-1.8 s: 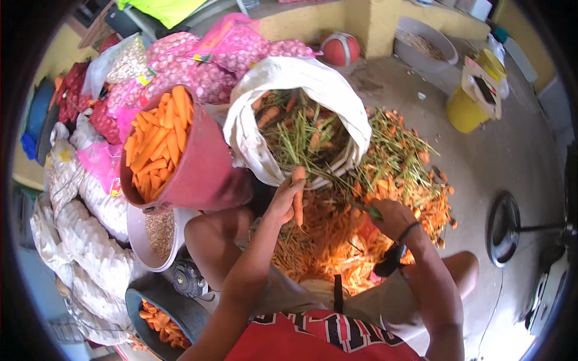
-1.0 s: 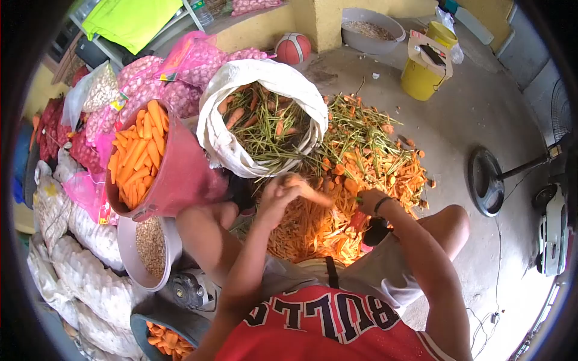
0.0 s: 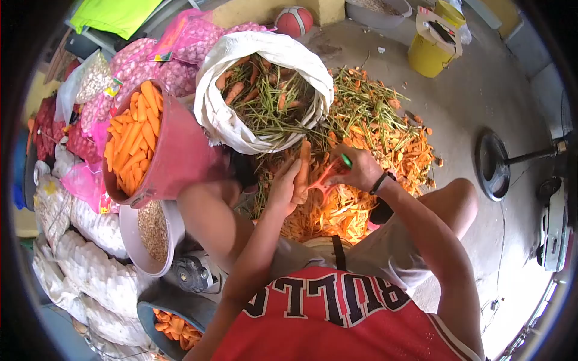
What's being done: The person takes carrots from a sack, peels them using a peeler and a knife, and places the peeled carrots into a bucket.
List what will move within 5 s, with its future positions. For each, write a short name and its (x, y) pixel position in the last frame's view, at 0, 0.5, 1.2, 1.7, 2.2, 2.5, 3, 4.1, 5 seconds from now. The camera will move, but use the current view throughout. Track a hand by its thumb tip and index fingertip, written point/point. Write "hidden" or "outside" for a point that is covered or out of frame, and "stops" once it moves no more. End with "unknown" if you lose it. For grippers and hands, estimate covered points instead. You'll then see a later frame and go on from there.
carrot: (303, 169) (304, 179) (307, 187) (308, 186) (305, 182) (308, 187) stops
orange Y-shaped peeler: (325, 179) (335, 151) (334, 149) (346, 135) (328, 165) (344, 136) (332, 152) (334, 144) (342, 144)
green-handled knife: (344, 158) (363, 129) (358, 131) (371, 118) (352, 146) (367, 118) (361, 135) (358, 127) (367, 128)
left hand: (298, 162)/(303, 153) (299, 167)/(309, 161) (303, 170)/(311, 167) (303, 170)/(312, 168) (299, 167)/(310, 166) (304, 172)/(314, 172) (305, 166)/(316, 162) (305, 169)/(315, 167) (304, 168)/(317, 169)
right hand: (328, 185)/(334, 153) (342, 148)/(351, 127) (340, 148)/(347, 121) (350, 133)/(364, 118) (331, 166)/(338, 141) (351, 134)/(365, 117) (334, 156)/(349, 131) (341, 141)/(350, 119) (347, 141)/(362, 122)

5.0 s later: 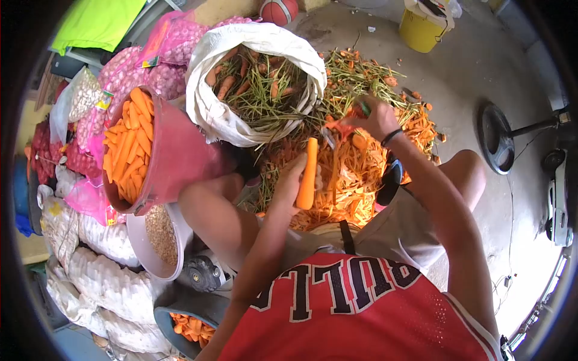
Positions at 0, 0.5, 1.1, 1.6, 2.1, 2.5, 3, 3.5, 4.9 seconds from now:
carrot: (308, 174) (298, 166) (307, 151) (304, 148) (269, 140) hidden hidden hidden hidden
orange Y-shaped peeler: (340, 126) (329, 167) (327, 168) (324, 169) (299, 161) (194, 103) (321, 104) (313, 118) (337, 152)
green-handled knife: (364, 107) (346, 122) (320, 143) (325, 145) (340, 143) (344, 120) (348, 93) (333, 106) (345, 133)
left hand: (302, 155)/(316, 154) (285, 148)/(298, 143) (292, 143)/(297, 143) (291, 140)/(296, 135) (253, 134)/(260, 131) (139, 114)/(155, 104) (281, 82)/(286, 79) (221, 59)/(214, 57) (280, 132)/(279, 118)
right hand: (344, 122)/(358, 101) (333, 156)/(344, 147) (309, 172)/(318, 137) (314, 164)/(325, 143) (338, 150)/(336, 131) (334, 138)/(321, 120) (338, 95)/(336, 92) (327, 109)/(322, 100) (341, 141)/(338, 131)

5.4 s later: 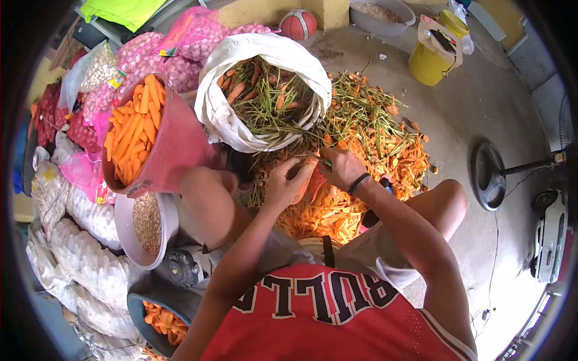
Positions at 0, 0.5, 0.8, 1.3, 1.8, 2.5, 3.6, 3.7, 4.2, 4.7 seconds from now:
carrot: (304, 178) (285, 177) (297, 179) (298, 179) (298, 190) (296, 187) (298, 189) (298, 185) (296, 180) (297, 192)
orange Y-shaped peeler: (317, 181) (320, 183) (301, 190) (300, 186) (321, 157) (310, 174) (327, 150) (328, 147) (305, 187) (326, 151)
green-handled knife: (321, 160) (337, 158) (324, 169) (326, 170) (345, 145) (331, 161) (350, 137) (355, 135) (322, 179) (348, 138)
left hand: (309, 167)/(308, 163) (282, 162)/(288, 153) (295, 168)/(302, 160) (292, 166)/(302, 159) (297, 171)/(309, 166) (294, 166)/(305, 162) (297, 168)/(309, 166) (295, 163)/(306, 160) (295, 161)/(307, 157) (297, 168)/(308, 164)
right hand: (321, 167)/(322, 153) (322, 175)/(333, 152) (307, 186)/(314, 156) (308, 183)/(317, 152) (321, 158)/(336, 134) (312, 174)/(323, 145) (325, 147)/(344, 124) (329, 146)/(348, 124) (311, 180)/(322, 147) (327, 150)/(344, 123)

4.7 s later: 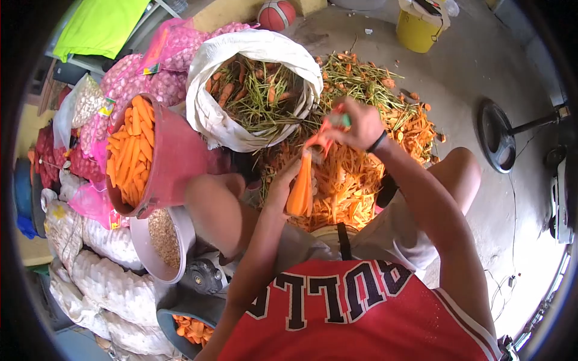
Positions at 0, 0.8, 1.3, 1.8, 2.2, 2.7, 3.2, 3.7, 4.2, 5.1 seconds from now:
carrot: (301, 185) (288, 168) (297, 162) (303, 151) (293, 152) (306, 155) (306, 157) (310, 155) (300, 161) hidden
orange Y-shaped peeler: (322, 138) (321, 167) (323, 174) (325, 182) (316, 178) hidden hidden hidden hidden (278, 142)
green-handled knife: (343, 120) (332, 147) (313, 152) (325, 156) (330, 149) (320, 149) (323, 171) (332, 181) (336, 148) (315, 126)
left hand: (295, 160)/(307, 154) (274, 149)/(288, 145) (284, 148)/(289, 142) (286, 146)/(288, 141) (282, 141)/(284, 132) (311, 159)/(308, 139) (280, 145)/(306, 134) (299, 147)/(304, 132) (292, 155)/(300, 152) (245, 116)/(264, 100)
right hand: (323, 137)/(336, 105) (326, 160)/(336, 140) (307, 181)/(315, 142) (313, 169)/(324, 148) (315, 172)/(328, 148) (313, 191)/(322, 140) (309, 192)/(318, 167) (317, 188)/(327, 180) (327, 160)/(339, 154) (303, 132)/(299, 127)

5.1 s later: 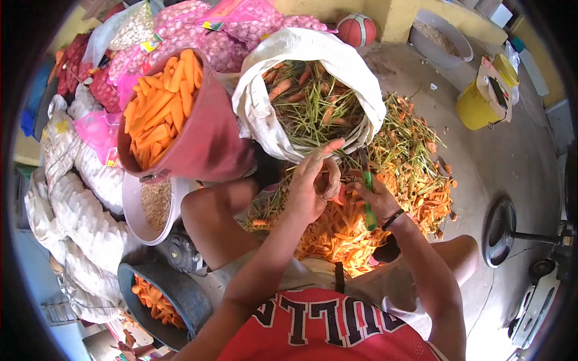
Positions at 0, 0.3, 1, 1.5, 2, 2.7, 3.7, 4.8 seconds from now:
carrot: hidden hidden hidden hidden hidden (351, 180) (327, 224) (325, 223)
orange Y-shaped peeler: (337, 194) (359, 171) (343, 180) (350, 185) (344, 189) (355, 207) (380, 181) (365, 196)
green-handled knife: (368, 181) (386, 166) (351, 174) (354, 177) (350, 182) (367, 187) (410, 172) (399, 184)
left hand: (316, 151)/(340, 141) (346, 131)/(358, 127) (276, 70)/(267, 63) (271, 68)/(263, 60) (279, 70)/(272, 62) (357, 184)/(351, 174) (335, 203)/(342, 195) (332, 204)/(342, 200)
right hand: (356, 183)/(350, 172) (376, 160)/(372, 161) (356, 178)/(355, 169) (362, 185)/(359, 172) (359, 187)/(356, 178) (368, 196)/(371, 185) (375, 185)/(394, 164) (372, 195)/(391, 173)

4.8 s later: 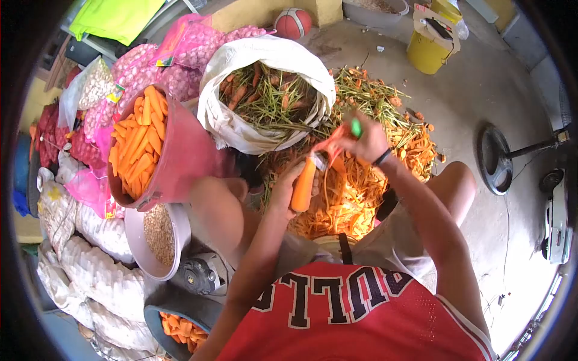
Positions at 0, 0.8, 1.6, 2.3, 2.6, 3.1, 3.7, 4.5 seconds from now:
carrot: (303, 185) (299, 181) (302, 190) (302, 189) (300, 185) (305, 191) (295, 170) (311, 160)
orange Y-shaped peeler: (329, 148) (310, 186) (321, 166) (316, 181) (309, 191) (333, 140) (328, 159) (322, 183)
green-handled knife: (355, 126) (326, 164) (339, 143) (330, 157) (325, 170) (355, 119) (321, 149) (325, 154)
left hand: (302, 165)/(312, 160) (298, 159)/(309, 154) (299, 167)/(310, 164) (300, 166)/(310, 165) (299, 161)/(310, 158) (304, 166)/(313, 165) (277, 153)/(284, 149) (293, 149)/(304, 146)
right hand: (334, 144)/(345, 120) (318, 181)/(321, 149) (322, 165)/(330, 136) (318, 175)/(323, 144) (314, 188)/(318, 157) (334, 136)/(350, 112) (326, 157)/(329, 149) (314, 177)/(324, 146)

